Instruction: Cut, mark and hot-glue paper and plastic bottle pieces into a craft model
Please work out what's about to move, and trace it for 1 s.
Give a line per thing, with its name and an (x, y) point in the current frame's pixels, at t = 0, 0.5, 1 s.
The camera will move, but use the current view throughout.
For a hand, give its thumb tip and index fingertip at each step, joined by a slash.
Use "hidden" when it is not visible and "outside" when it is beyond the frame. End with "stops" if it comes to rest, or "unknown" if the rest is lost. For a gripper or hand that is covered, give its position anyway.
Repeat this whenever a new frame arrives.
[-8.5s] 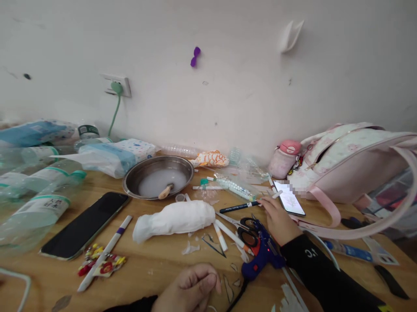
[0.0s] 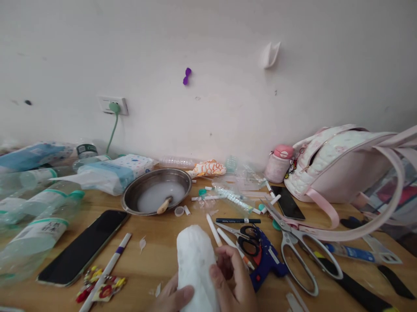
blue hot glue gun: (267, 257) (267, 257) (261, 251)
right hand: (212, 263)/(214, 254) (247, 256)/(253, 290) (255, 254)/(264, 281)

